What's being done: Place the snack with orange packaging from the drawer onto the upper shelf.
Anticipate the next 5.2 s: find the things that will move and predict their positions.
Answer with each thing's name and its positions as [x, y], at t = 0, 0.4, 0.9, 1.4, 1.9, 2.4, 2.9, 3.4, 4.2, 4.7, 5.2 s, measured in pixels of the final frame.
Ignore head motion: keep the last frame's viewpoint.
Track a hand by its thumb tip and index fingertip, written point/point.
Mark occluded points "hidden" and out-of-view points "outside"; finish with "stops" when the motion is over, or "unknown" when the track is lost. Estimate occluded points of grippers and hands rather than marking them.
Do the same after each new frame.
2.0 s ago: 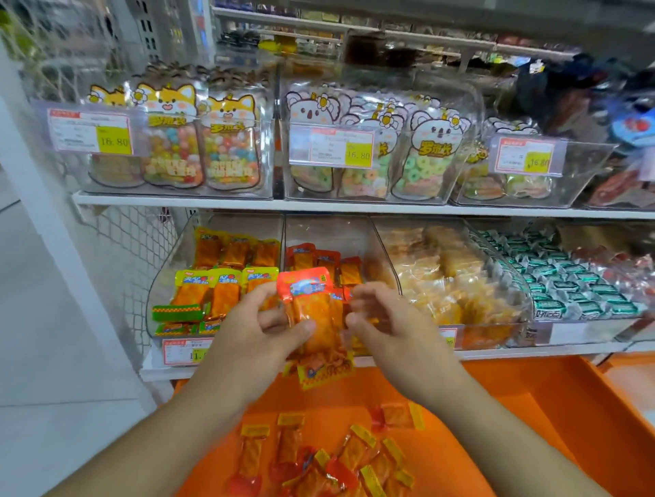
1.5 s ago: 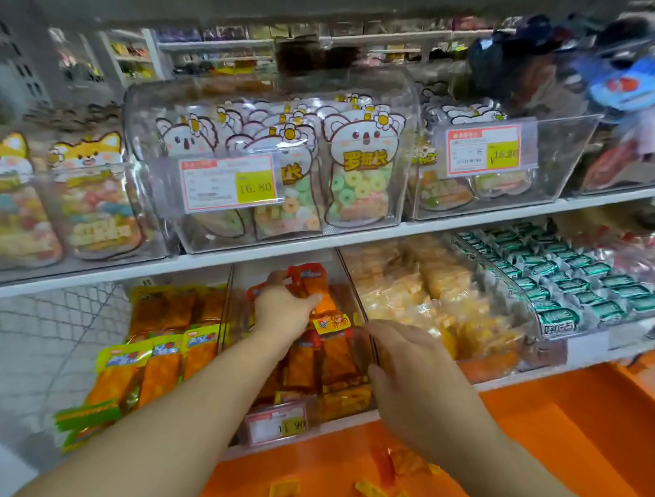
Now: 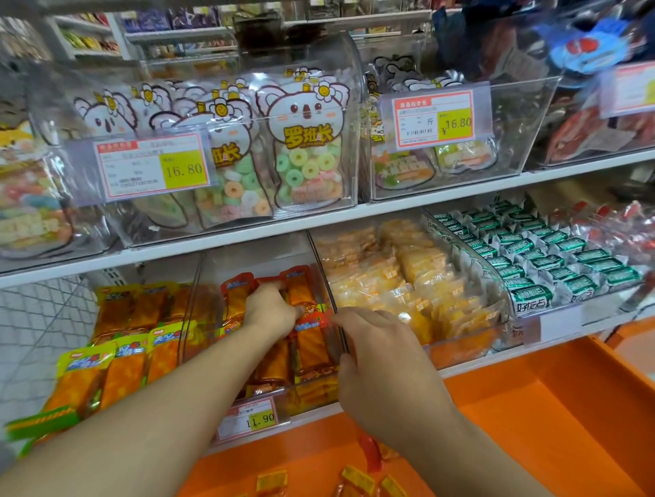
orange snack packets with red tops: outside outside outside outside outside outside outside outside outside outside [199, 396]
left hand: [305, 304]/[284, 284] [308, 303]/[285, 282] [276, 387]/[270, 353] outside outside outside outside outside/[172, 478] outside outside [202, 410]/[183, 366]
right hand: [348, 348]/[326, 307] [347, 347]/[325, 304] [316, 411]/[298, 391] outside outside outside outside/[235, 495] [218, 476]/[223, 464] outside/[195, 472] outside/[190, 472] [282, 367]/[279, 319]

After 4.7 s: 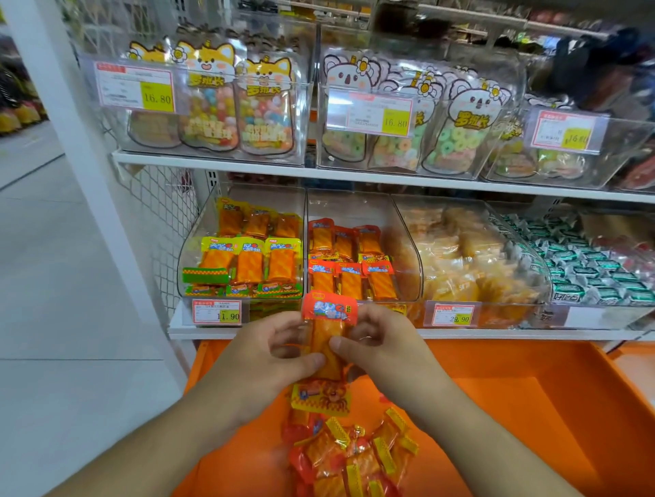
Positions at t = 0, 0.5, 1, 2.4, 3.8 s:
orange snack packets with red tops: [326, 348] [347, 278] [346, 233] [343, 245] [347, 242]
left hand: [326, 358]/[327, 325] [352, 283]/[338, 255] [353, 234]/[339, 220] [351, 257]/[343, 227] [363, 256]/[352, 225]
right hand: [332, 339]/[334, 320] [395, 278]/[396, 246] [417, 281]/[412, 253] [419, 286]/[411, 251] [413, 289]/[408, 253]

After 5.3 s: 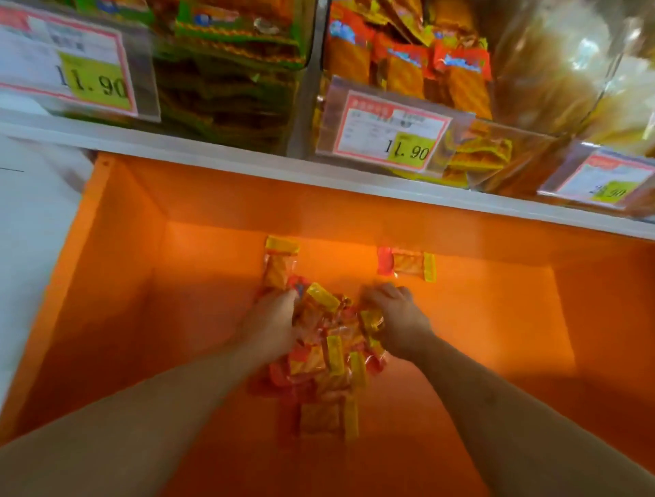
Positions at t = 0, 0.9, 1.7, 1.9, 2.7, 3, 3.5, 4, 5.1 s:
orange snack packets with red tops: [310, 316] [302, 298] [372, 351] [404, 279] [294, 80] [387, 179] [387, 179] outside [359, 51]
left hand: [318, 328]/[297, 317] [300, 331]/[298, 301] outside/[413, 399] [419, 420]/[433, 308] unknown
right hand: [372, 331]/[362, 298] [366, 275]/[368, 273] unknown

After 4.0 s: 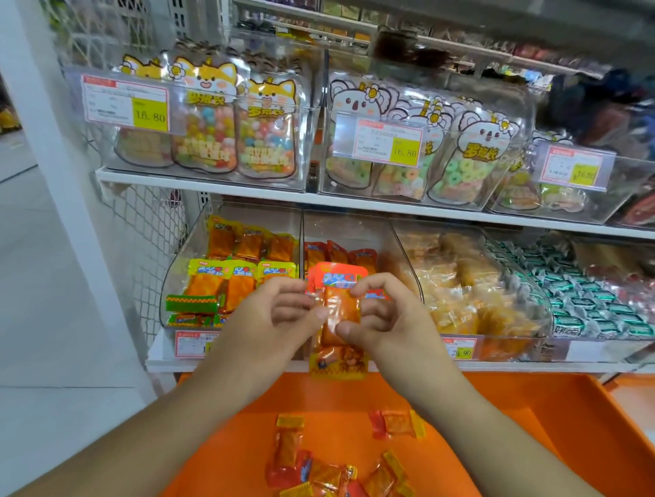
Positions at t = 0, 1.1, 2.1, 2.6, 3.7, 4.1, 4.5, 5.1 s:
orange snack packets with red tops: [338, 318] [320, 307] [319, 298] stops
orange snack packets with red tops: hidden hidden [376, 489] [367, 492] [336, 414] [324, 390] [328, 353] [302, 373]
left hand: [325, 310]/[313, 283] [297, 333]/[305, 274] outside/[296, 483] outside/[293, 493] [294, 399]/[299, 400] [313, 387]/[316, 364] [307, 361]/[305, 351] [284, 341]/[290, 341]
right hand: [338, 330]/[352, 302] [323, 313]/[329, 290] outside/[375, 476] outside/[365, 447] [363, 445]/[374, 405] [312, 436]/[327, 360] [324, 381]/[338, 365] [368, 368]/[352, 358]

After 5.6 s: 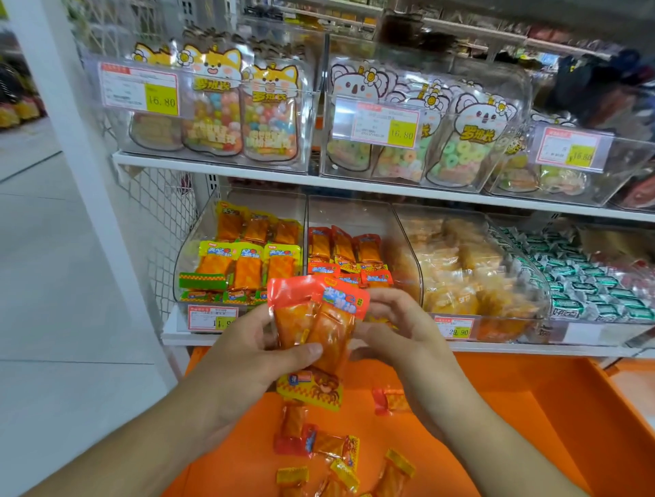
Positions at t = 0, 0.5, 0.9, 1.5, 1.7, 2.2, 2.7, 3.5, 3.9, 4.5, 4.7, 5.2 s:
orange snack packets with red tops: [315, 336] [337, 336] [328, 330] [321, 349] [326, 338] [376, 273] [380, 286] stops
orange snack packets with red tops: [293, 422] [293, 422] [293, 422] [293, 422] [293, 422] [293, 422] [293, 422] [293, 422] [294, 420] [296, 417] [295, 420] [303, 401]
left hand: [322, 353]/[318, 323] [313, 337]/[327, 321] [293, 312]/[301, 321] [325, 355]/[332, 333] [334, 343]/[329, 323] [389, 273]/[371, 256] [397, 293]/[382, 295] [405, 296]/[386, 268] [388, 375]/[392, 345] [306, 437]/[287, 406] [305, 442]/[284, 413] [293, 415]/[296, 413]
right hand: [355, 329]/[355, 300] [351, 333]/[361, 344] [363, 320]/[381, 333] [329, 343]/[346, 351] [333, 329]/[350, 334] [427, 284]/[427, 271] [439, 295]/[432, 276] [446, 294]/[438, 270] [438, 356]/[438, 364] [383, 491]/[398, 447] [384, 490]/[402, 462] [391, 423]/[383, 408]

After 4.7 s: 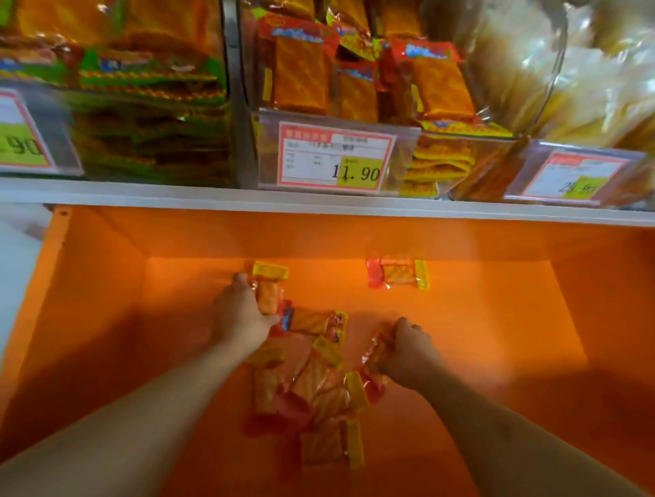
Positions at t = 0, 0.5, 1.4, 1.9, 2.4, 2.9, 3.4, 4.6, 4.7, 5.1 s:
orange snack packets with red tops: [267, 295] [270, 285] [338, 189] [318, 270] hidden [321, 251] [195, 298] outside outside outside
left hand: [279, 320]/[251, 288] [254, 306]/[258, 303] unknown
right hand: [373, 365]/[396, 336] [402, 319]/[392, 298] [406, 205]/[464, 116] unknown

